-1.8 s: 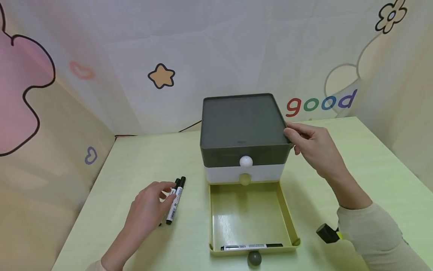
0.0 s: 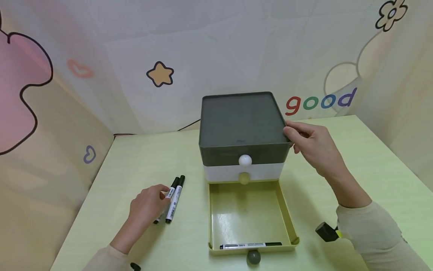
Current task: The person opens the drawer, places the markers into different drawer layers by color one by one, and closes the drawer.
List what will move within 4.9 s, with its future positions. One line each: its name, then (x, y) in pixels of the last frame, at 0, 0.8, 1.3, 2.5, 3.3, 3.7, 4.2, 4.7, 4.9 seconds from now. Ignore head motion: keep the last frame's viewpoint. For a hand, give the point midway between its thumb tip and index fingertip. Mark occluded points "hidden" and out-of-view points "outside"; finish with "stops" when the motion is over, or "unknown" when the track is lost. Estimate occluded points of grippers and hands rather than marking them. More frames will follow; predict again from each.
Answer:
white marker with black cap: (168, 199) (161, 196) (160, 186) (208, 197) (236, 211) (237, 218) (239, 223) (245, 235) (245, 235)
left hand: (173, 191) (167, 190) (166, 180) (214, 192) (240, 205) (241, 213) (240, 217) stops

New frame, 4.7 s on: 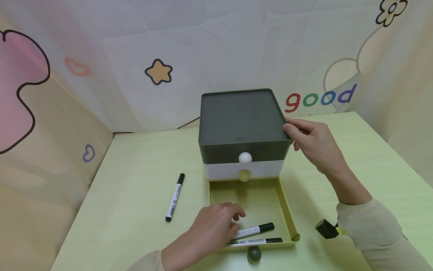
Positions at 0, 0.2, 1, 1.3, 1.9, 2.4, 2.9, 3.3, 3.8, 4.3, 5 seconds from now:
left hand: (240, 215) (238, 213) (216, 196) (205, 192) (185, 185) (183, 185) (181, 186) (181, 186) (181, 187) (180, 186) (186, 188)

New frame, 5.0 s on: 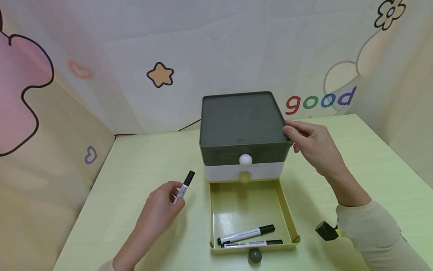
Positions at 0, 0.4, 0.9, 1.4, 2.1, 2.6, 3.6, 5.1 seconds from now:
white marker with black cap: (179, 196) (184, 198) (191, 198) (209, 197) (230, 202) (234, 208) (237, 215) (244, 222)
left hand: (187, 189) (192, 192) (200, 192) (217, 191) (237, 195) (240, 201) (244, 208) (255, 242)

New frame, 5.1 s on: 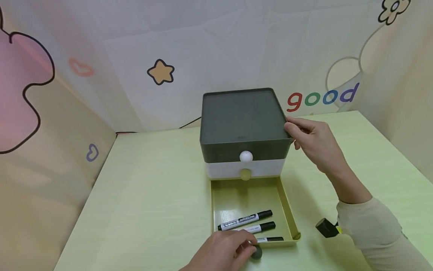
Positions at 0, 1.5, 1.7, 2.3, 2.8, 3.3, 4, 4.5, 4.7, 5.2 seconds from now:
white marker with black cap: (248, 230) (245, 224) (245, 224) (244, 219) (241, 200) (239, 187) hidden hidden hidden hidden
white marker with black cap: (245, 220) (244, 213) (244, 215) (244, 210) (240, 192) (236, 183) hidden hidden hidden hidden
yellow-green drawer with dark knob: (252, 212) (251, 207) (251, 207) (250, 202) (247, 192) (246, 189) (246, 186) (246, 183) stops
left hand: (255, 239) (256, 237) (255, 238) (253, 231) (249, 212) (246, 198) (247, 187) stops

